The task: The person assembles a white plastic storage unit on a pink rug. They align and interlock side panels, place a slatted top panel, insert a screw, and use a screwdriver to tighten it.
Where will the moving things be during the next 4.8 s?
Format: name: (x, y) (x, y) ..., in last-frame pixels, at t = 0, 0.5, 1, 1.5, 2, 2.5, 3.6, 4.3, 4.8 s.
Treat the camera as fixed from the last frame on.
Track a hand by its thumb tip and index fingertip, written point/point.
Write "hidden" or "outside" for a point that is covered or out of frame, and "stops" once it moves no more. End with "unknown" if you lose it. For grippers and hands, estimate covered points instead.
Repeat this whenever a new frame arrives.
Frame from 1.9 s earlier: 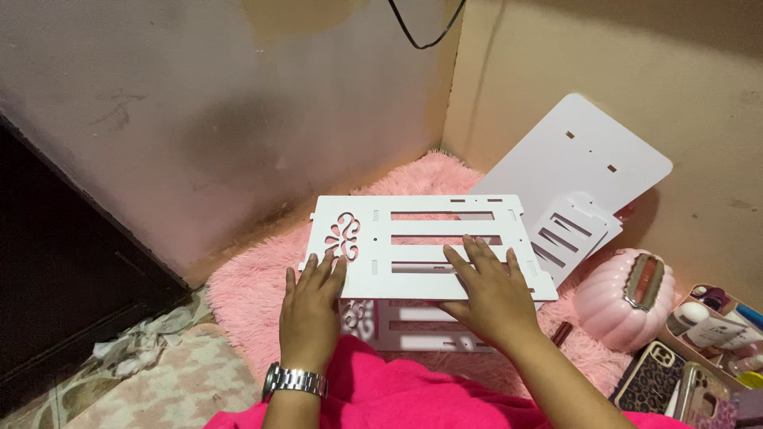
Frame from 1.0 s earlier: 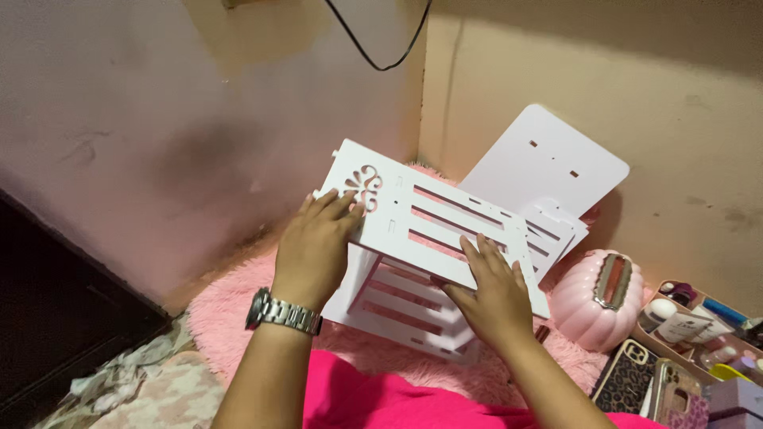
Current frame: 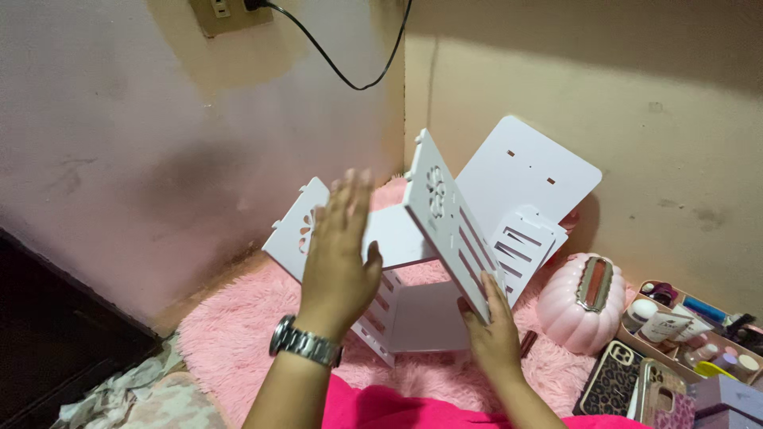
white plastic storage unit: (403, 256) (417, 262) (426, 267) (418, 257) (374, 264) (370, 270) (350, 278) (355, 279) (351, 273)
left hand: (369, 245)/(363, 175) (313, 232)/(285, 220) (324, 228)/(327, 215) (323, 212)/(322, 198) (287, 228)/(281, 214) (286, 251)/(281, 237) (256, 291)/(266, 279) (270, 280)/(295, 266) (246, 271)/(283, 243)
right hand: (463, 305)/(485, 272) (483, 301)/(503, 277) (482, 266)/(506, 232) (496, 254)/(497, 239) (452, 252)/(446, 236) (436, 259)/(437, 245) (383, 234)/(406, 197) (424, 222)/(450, 193) (442, 214)/(444, 208)

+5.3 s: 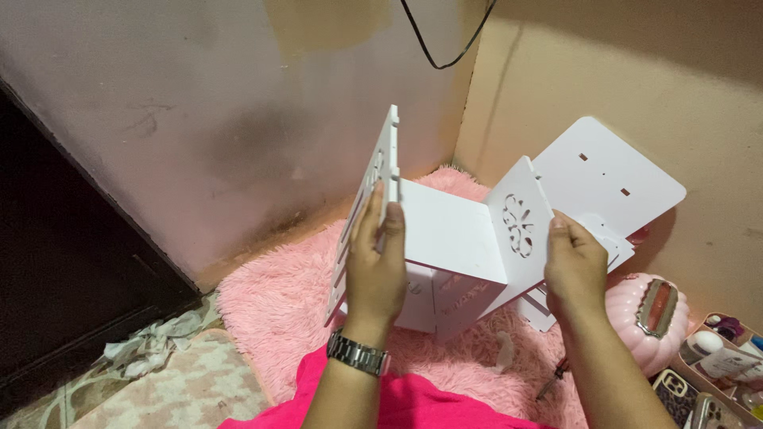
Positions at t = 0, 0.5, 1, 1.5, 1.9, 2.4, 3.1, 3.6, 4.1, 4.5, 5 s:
white plastic storage unit: (439, 248) (462, 253) (459, 252) (457, 252) (458, 248) (461, 246) (472, 243) (507, 249) (505, 251) (509, 254) (507, 267)
left hand: (396, 210)/(381, 183) (431, 230)/(413, 192) (439, 241)/(417, 195) (426, 254)/(398, 214) (361, 300)/(341, 277) (311, 286)/(329, 295) (314, 246)/(334, 262) (366, 235)/(382, 252) (361, 276)/(352, 265) (369, 280)/(365, 269) (368, 258)/(363, 255)
right hand: (558, 219)/(544, 212) (572, 223)/(583, 213) (425, 189)/(440, 152) (428, 203)/(422, 184) (431, 204)/(425, 188) (445, 206)/(433, 183) (542, 191)/(519, 170) (621, 236)/(596, 213) (616, 248)/(599, 222) (620, 251)/(633, 216) (627, 271)/(637, 243)

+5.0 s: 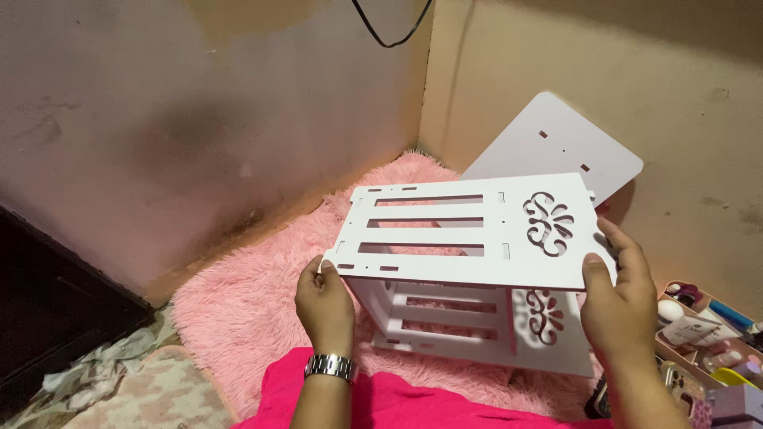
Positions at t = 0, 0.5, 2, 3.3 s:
white plastic storage unit: (465, 265) (415, 266) (408, 283) (418, 287)
left hand: (325, 264)/(323, 259) (283, 263)/(276, 256) (271, 308)/(282, 300) (529, 264)/(549, 247)
right hand: (589, 258)/(599, 226) (539, 258)/(542, 232) (534, 294)/(535, 263) (708, 306)/(680, 268)

